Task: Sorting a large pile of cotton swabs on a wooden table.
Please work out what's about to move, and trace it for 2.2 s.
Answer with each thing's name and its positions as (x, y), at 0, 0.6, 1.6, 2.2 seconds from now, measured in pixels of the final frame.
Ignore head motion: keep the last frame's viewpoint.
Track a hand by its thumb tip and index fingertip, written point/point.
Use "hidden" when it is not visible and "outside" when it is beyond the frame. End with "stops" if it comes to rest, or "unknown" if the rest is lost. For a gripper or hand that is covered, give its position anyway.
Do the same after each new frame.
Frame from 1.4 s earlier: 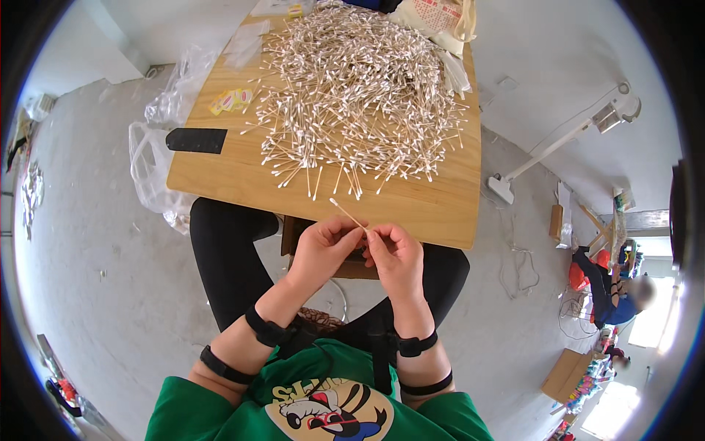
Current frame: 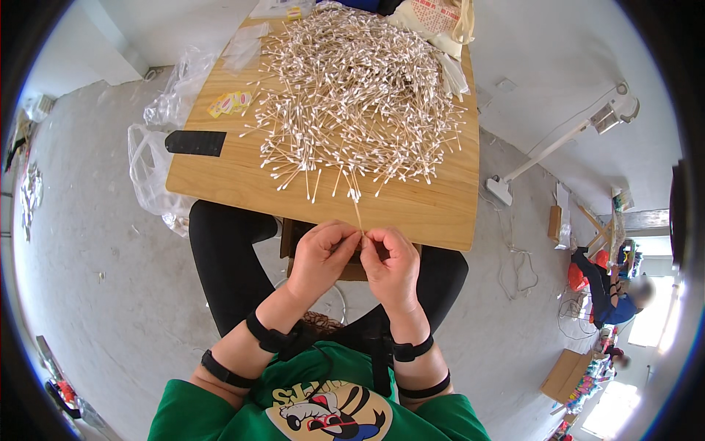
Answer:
wooden cotton swab: (359, 217) (359, 217) (364, 214) (345, 248)
left hand: (356, 238)/(356, 235) (356, 238)/(355, 235) (358, 238)/(356, 237) (310, 206)/(313, 222)
right hand: (365, 241)/(369, 240) (364, 243)/(366, 239) (366, 241)/(363, 245) (357, 264)/(356, 267)

